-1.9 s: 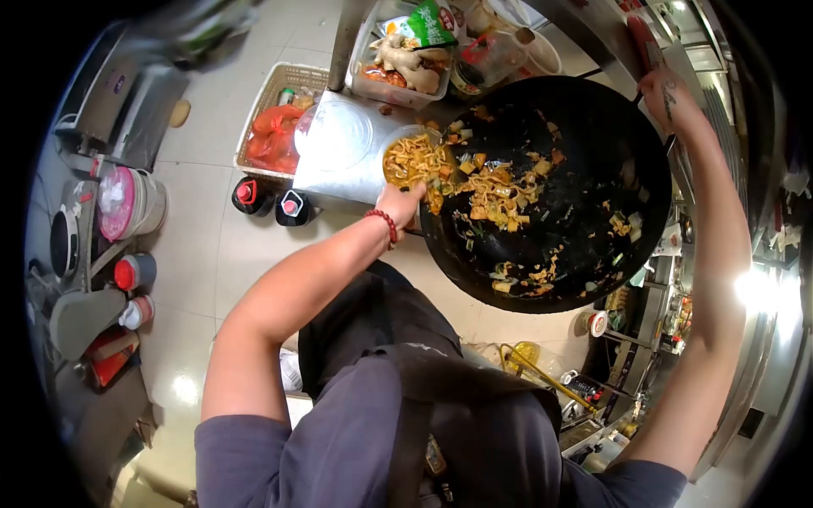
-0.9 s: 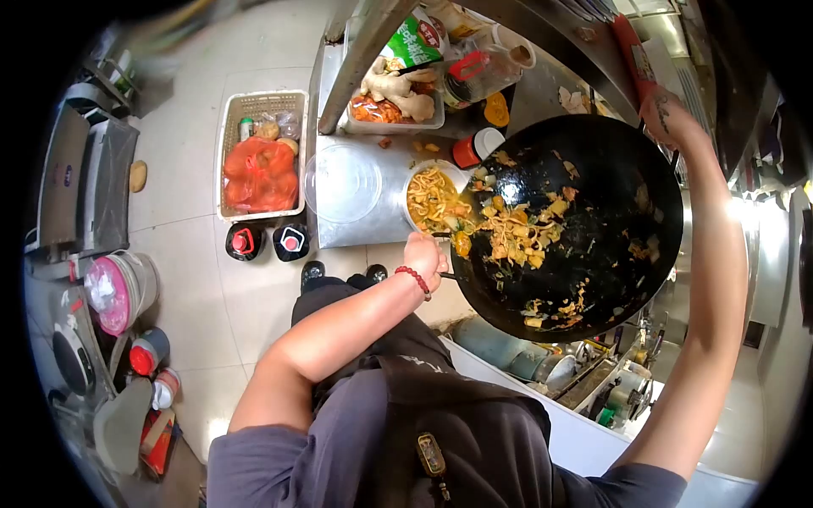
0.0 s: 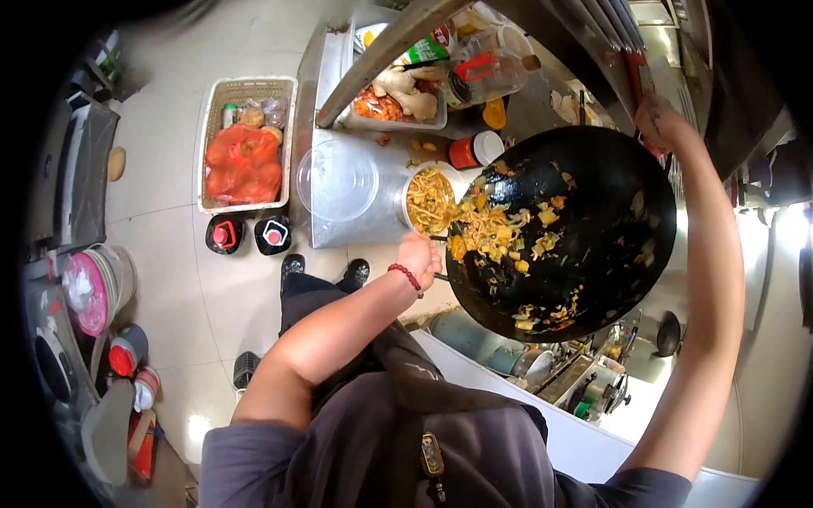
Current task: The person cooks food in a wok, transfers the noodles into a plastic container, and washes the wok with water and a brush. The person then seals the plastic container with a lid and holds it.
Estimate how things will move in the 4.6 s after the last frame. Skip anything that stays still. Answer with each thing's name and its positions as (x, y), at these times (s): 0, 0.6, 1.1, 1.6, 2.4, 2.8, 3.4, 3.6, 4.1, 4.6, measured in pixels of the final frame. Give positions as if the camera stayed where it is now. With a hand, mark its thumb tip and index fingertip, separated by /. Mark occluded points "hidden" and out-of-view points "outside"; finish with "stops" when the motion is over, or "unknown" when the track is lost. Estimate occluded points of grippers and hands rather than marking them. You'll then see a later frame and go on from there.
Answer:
large black two-handled wok: (561, 234) (568, 226) (569, 219) (571, 221) (594, 225) (603, 234) (609, 244) (610, 242) (606, 252) (620, 254)
left hand: (430, 245)/(425, 241) (460, 251)/(440, 248) (432, 237)/(430, 243) (433, 229)/(432, 233) (455, 229)/(454, 234) (461, 228)/(462, 233) (482, 218)/(478, 209) (529, 220)/(553, 217) (511, 216)/(525, 214) (534, 193)/(544, 190)
right hand: (643, 113)/(645, 118) (645, 113)/(647, 116) (645, 98)/(650, 107) (665, 99)/(665, 108) (664, 132)/(662, 135) (686, 135)/(681, 138) (706, 181)/(705, 181) (712, 186)/(711, 185) (697, 204)/(697, 207) (704, 213)/(704, 216)

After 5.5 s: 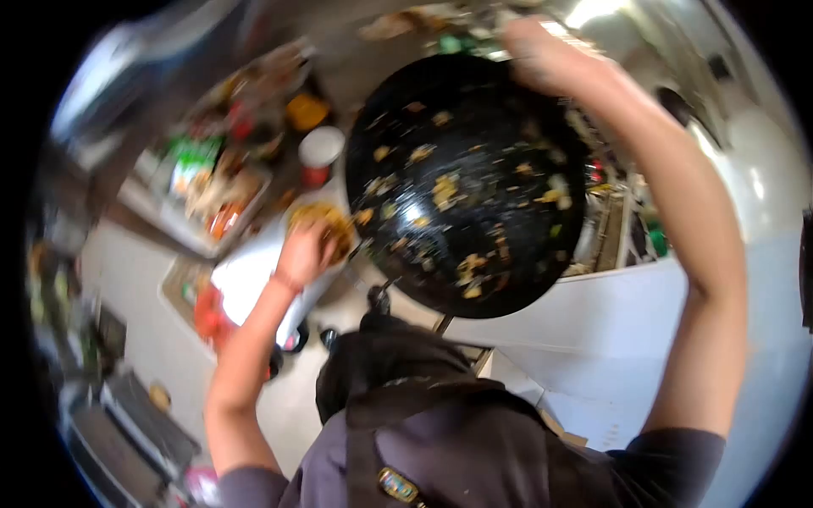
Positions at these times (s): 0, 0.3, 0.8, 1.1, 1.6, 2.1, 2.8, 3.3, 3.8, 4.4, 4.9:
large black two-handled wok: (465, 187) (527, 141) (596, 141) (611, 129) (617, 100) (610, 74) (569, 26) (561, 15) (554, 13) stops
left hand: (333, 244)/(331, 229) (384, 212)/(382, 203) (565, 118)/(567, 120) (591, 112)/(590, 107) (586, 96)/(583, 93) (591, 71)/(591, 71) (569, 29)/(569, 28) (564, 17)/(565, 18) (554, 12)/(555, 12) (545, 9)/(545, 8) (539, 9)/(539, 8)
right hand: (526, 59)/(526, 60) (583, 56)/(585, 57) (610, 122)/(610, 120) (624, 123)/(622, 123) (638, 94)/(639, 95) (622, 68)/(622, 69) (603, 34)/(603, 36) (570, 22)/(569, 22) (557, 23)/(558, 24) (568, 21)/(568, 21) (569, 22)/(568, 22)

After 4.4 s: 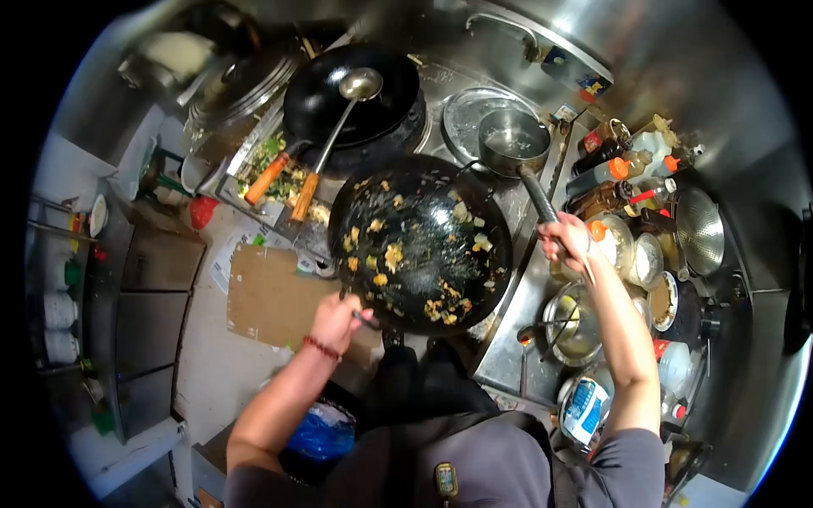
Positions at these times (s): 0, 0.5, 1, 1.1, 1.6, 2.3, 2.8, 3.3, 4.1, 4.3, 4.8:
large black two-handled wok: (420, 245) (412, 228) (412, 223) (418, 225) (436, 219) (386, 258) (370, 278) (365, 285) (403, 237) (406, 232) (412, 227)
long-handled steel water scoop: (514, 144) (489, 228) (508, 204) (525, 176) (520, 120) (505, 102) stops
grey scouring pad: hidden hidden hidden hidden hidden hidden hidden (455, 240) (327, 258) (413, 264) (384, 295)
left hand: (358, 301)/(358, 300) (352, 280)/(347, 276) (352, 279)/(348, 276) (354, 282)/(350, 278) (362, 280)/(359, 276) (310, 349)/(308, 337) (297, 366)/(302, 343) (296, 372)/(299, 354) (338, 294)/(341, 284) (339, 289)/(342, 281) (337, 274)/(340, 279)
right hand: (542, 230)/(545, 226) (515, 353)/(515, 335) (540, 340)/(550, 315) (547, 306)/(552, 293) (551, 181)/(551, 171) (444, 179)/(426, 163) (446, 249)/(429, 232) (459, 242)/(454, 232) (360, 272)/(341, 259) (426, 264)/(411, 262) (403, 293)/(380, 286)

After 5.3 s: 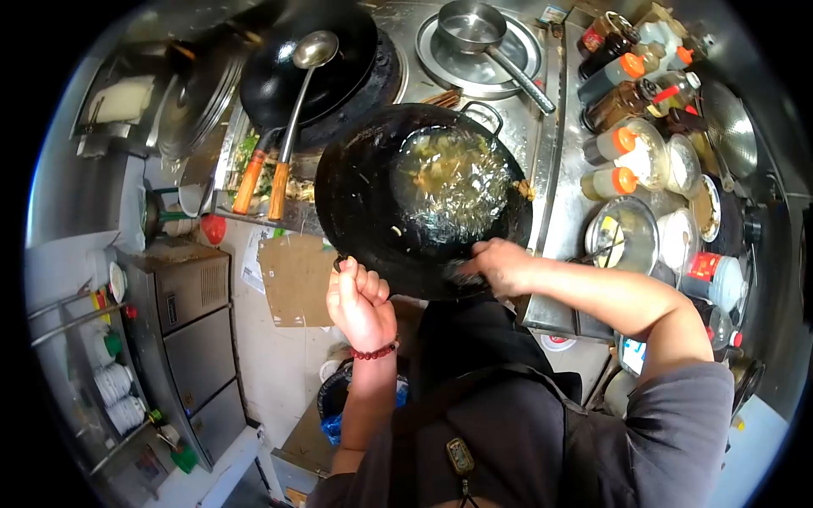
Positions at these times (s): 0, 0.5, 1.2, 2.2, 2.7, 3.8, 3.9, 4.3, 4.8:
large black two-handled wok: (423, 202) (467, 174) (464, 162) hidden (749, 444) hidden hidden hidden hidden
grey scouring pad: (462, 272) (397, 215) (409, 167) (678, 273) hidden hidden hidden hidden hidden
left hand: (346, 262)/(351, 277) (388, 201)/(381, 197) (315, 162)/(284, 115) unknown
right hand: (492, 266)/(473, 266) (409, 244)/(399, 236) (407, 188)/(401, 176) (678, 310)/(664, 256) (728, 460)/(730, 444) unknown

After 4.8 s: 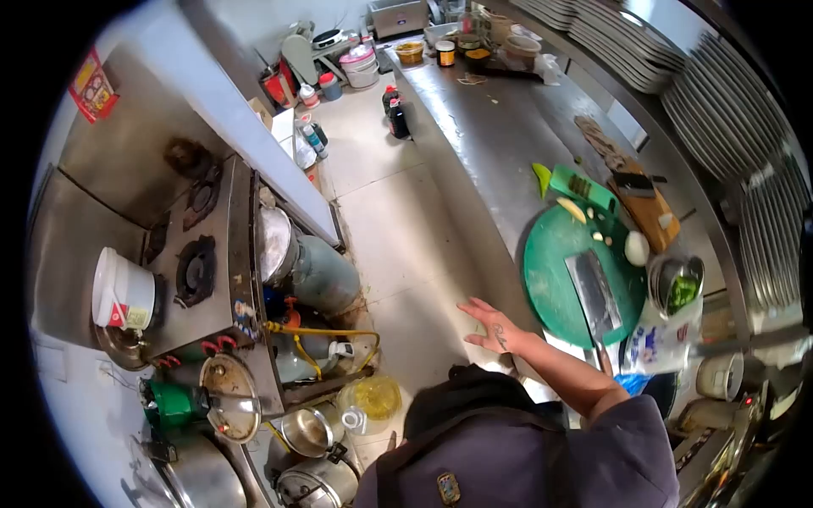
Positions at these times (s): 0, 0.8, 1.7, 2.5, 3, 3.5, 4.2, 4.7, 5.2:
round plastic noodle container: (409, 53) (409, 53) (409, 53) (409, 53) (409, 53) (409, 53) (415, 55) (403, 51) (367, 27)
clear round plastic lid: hidden (412, 46) (412, 46) (407, 36) (385, 36) (421, 45) (415, 52) (402, 47) (367, 25)
left hand: (387, 442)/(379, 436) (345, 120)/(345, 119) (392, 45)/(394, 47) (397, 35)/(398, 35) (381, 33)/(382, 32) (409, 37)/(413, 35) (403, 46)/(404, 50) (390, 40)/(397, 49) (360, 17)/(367, 22)
right hand: (470, 336)/(463, 307) (434, 87)/(440, 81) (429, 43)/(432, 45) (417, 32)/(420, 30) (392, 36)/(393, 34) (430, 43)/(433, 43) (427, 47)/(428, 47) (408, 39)/(411, 45) (374, 17)/(374, 24)

